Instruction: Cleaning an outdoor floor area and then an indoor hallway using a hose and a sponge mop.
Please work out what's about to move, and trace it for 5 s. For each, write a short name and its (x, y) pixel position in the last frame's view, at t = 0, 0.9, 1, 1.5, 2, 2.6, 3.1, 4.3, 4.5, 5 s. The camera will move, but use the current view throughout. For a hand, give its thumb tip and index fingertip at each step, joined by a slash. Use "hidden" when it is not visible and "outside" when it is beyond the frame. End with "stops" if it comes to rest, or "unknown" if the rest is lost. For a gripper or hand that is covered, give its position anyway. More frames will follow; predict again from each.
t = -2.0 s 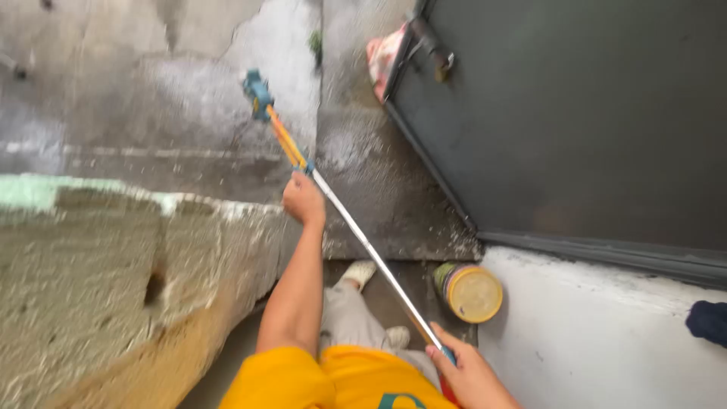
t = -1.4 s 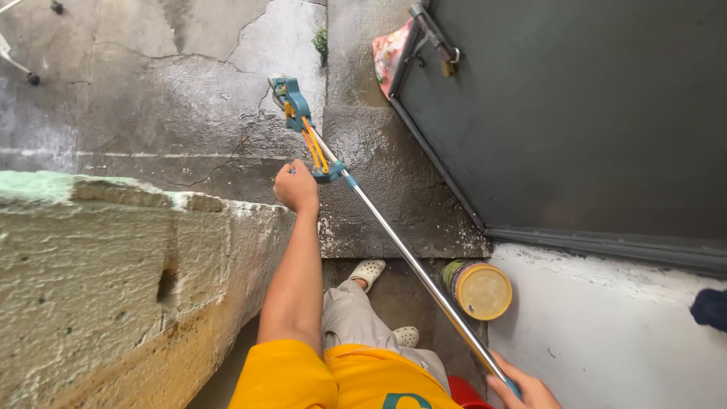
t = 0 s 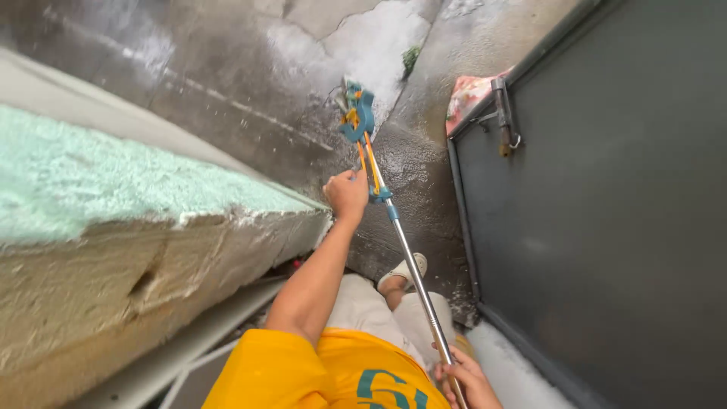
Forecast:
teal and yellow sponge mop with metal pole: (393, 216) (379, 96) (370, 86) outside outside outside outside outside outside outside
left hand: (359, 177)/(353, 183) (317, 40)/(316, 54) (309, 24)/(307, 41) outside/(234, 21) outside outside outside outside outside outside
right hand: (449, 376)/(436, 357) (438, 179)/(432, 173) (437, 171)/(430, 160) outside outside outside outside outside outside outside

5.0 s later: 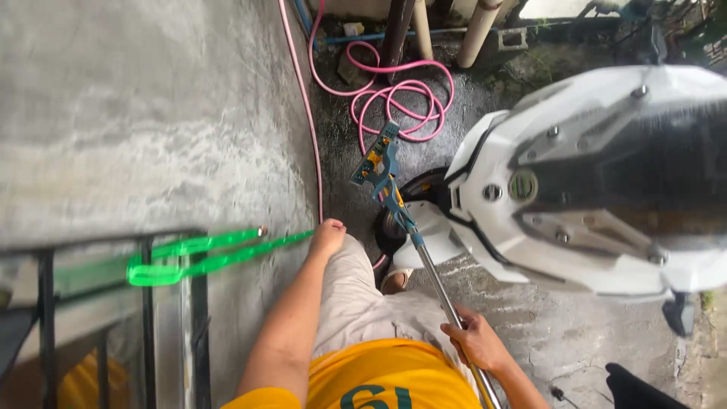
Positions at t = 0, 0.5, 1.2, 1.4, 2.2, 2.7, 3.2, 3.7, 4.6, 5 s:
teal and yellow sponge mop with metal pole: (417, 241) (393, 149) (379, 79) (378, 97) (372, 100) (365, 85) (363, 65) (363, 65) (368, 105) (358, 127)
green and yellow spray nozzle on pink hose: hidden outside outside outside outside (392, 48) (373, 38) (384, 57) (395, 78) (409, 97)
left hand: (346, 225)/(342, 223) (307, 68)/(295, 70) outside outside outside (376, 95)/(371, 101) outside (331, 21)/(315, 18) (382, 147)/(385, 164) (367, 158)/(368, 166)
right hand: (444, 326)/(443, 313) (408, 214)/(404, 209) (387, 119)/(383, 120) (392, 133)/(390, 143) (372, 132)/(386, 126) (392, 86)/(385, 94) (391, 66)/(367, 78) (397, 83)/(379, 99) (410, 102)/(392, 123) (427, 114)/(407, 136)

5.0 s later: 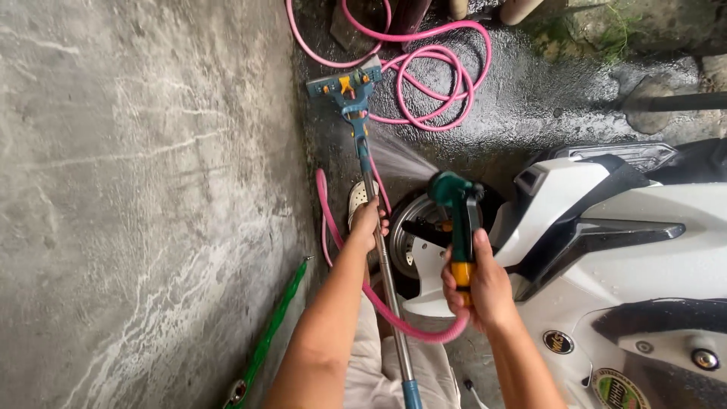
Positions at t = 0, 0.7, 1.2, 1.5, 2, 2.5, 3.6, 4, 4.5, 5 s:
teal and yellow sponge mop with metal pole: (368, 182) (375, 208) (353, 214) (342, 221) (347, 237) (368, 231) (370, 221) (383, 206) (370, 230) (278, 231)
green and yellow spray nozzle on pink hose: (461, 225) (442, 209) (436, 228) (440, 237) (425, 271) (455, 260) (464, 257) (468, 298) outside (462, 332)
left hand: (377, 194)/(378, 204) (378, 206)/(390, 218) (363, 216)/(370, 237) (352, 205)/(358, 229) (358, 230)/(361, 245) (370, 221)/(381, 239) (378, 208)/(391, 222) (402, 186)/(406, 193) (418, 217)/(421, 208) (269, 150)/(290, 163)
right hand: (482, 230)/(448, 254) (466, 218)/(430, 242) (464, 241)/(421, 259) (472, 250)/(426, 266) (453, 277)/(409, 292) (483, 273)/(436, 282) (489, 266)/(444, 278) (501, 311)/(446, 320) outside (488, 353)/(440, 360)

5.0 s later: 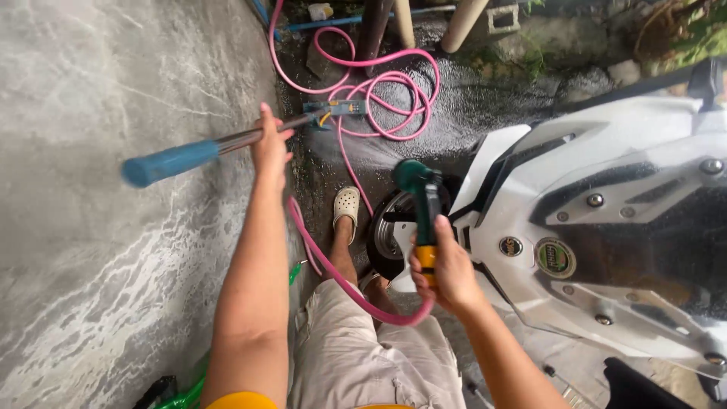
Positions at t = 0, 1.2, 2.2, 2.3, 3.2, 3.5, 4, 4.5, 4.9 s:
teal and yellow sponge mop with metal pole: (278, 127) (320, 63) (312, 76) (307, 86) (272, 103) (232, 79) (252, 95) (226, 67) (232, 75)
green and yellow spray nozzle on pink hose: (424, 210) (425, 171) (448, 183) (453, 189) (405, 189) (406, 181) (401, 173) (400, 162) (392, 165)
left hand: (265, 106)/(281, 125) outside/(319, 5) (322, 23)/(312, 58) (303, 25)/(309, 55) (215, 58)/(240, 91) (154, 4)/(187, 50) (198, 65)/(217, 98) (163, 28)/(184, 65) (176, 33)/(195, 73)
right hand: (444, 218)/(412, 242) (468, 218)/(421, 244) (465, 193)/(430, 214) (473, 198)/(436, 217) (423, 193)/(400, 221) (423, 196)/(401, 226) (415, 182)/(394, 216) (415, 172)/(391, 205) (408, 174)/(385, 201)

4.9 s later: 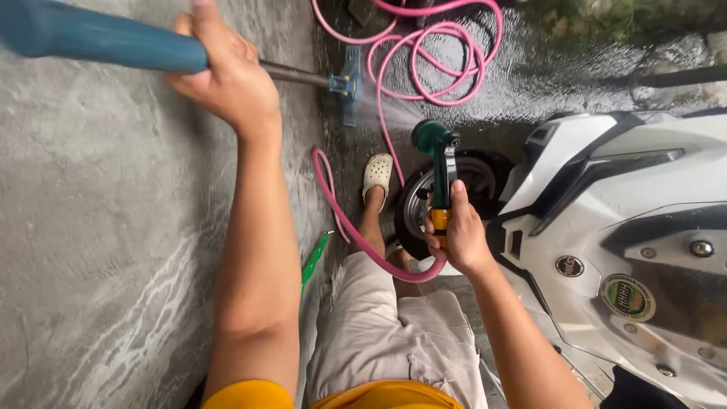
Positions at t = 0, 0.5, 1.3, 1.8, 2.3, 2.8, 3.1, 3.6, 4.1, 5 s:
teal and yellow sponge mop with metal pole: (267, 70) (272, 82) (305, 70) (294, 63) (296, 111) (319, 176) (327, 199) (358, 239) (354, 239) (340, 218)
green and yellow spray nozzle on pink hose: (442, 174) (439, 178) (442, 187) (446, 158) (483, 180) (489, 249) (494, 299) (516, 317) (527, 328) (535, 324)
left hand: (201, 18)/(223, 68) (217, 6)/(238, 49) outside/(263, 28) (250, 12)/(267, 57) (253, 86)/(265, 120) (299, 169)/(308, 195) (314, 200)/(320, 223) (373, 255)/(364, 269) (363, 251)/(358, 267) (329, 235)/(339, 244)
right hand: (460, 188)/(429, 213) (460, 186)/(429, 218) (465, 187)/(430, 217) (467, 180)/(430, 204) (510, 187)/(463, 208) (512, 266)/(468, 281) (525, 315)/(481, 327) (554, 339)/(503, 346) (560, 348)/(508, 358) (573, 346)/(513, 351)

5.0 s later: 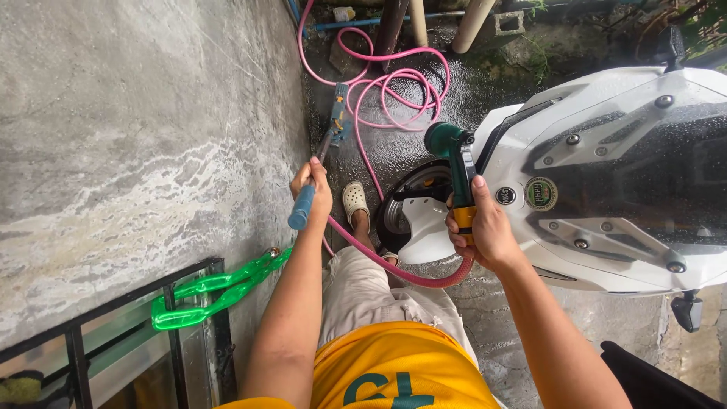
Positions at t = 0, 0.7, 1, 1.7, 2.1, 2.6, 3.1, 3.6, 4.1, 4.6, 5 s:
teal and yellow sponge mop with metal pole: (324, 148) (309, 29) (313, 2) outside outside outside outside outside (303, 6) (313, 10) (302, 8)
green and yellow spray nozzle on pink hose: (459, 173) (417, 101) (415, 42) outside outside (429, 51) (464, 32) (458, 59) (428, 84) (420, 78) (421, 84)
left hand: (315, 158)/(323, 173) outside outside outside outside outside outside outside outside outside outside
right hand: (483, 177)/(451, 205) (460, 132)/(423, 166) (453, 58)/(421, 105) outside/(483, 24) outside/(458, 25) (450, 46)/(430, 91) (485, 36)/(453, 79) (483, 63)/(452, 105) (451, 81)/(425, 118) (433, 81)/(418, 125) (439, 86)/(415, 117)

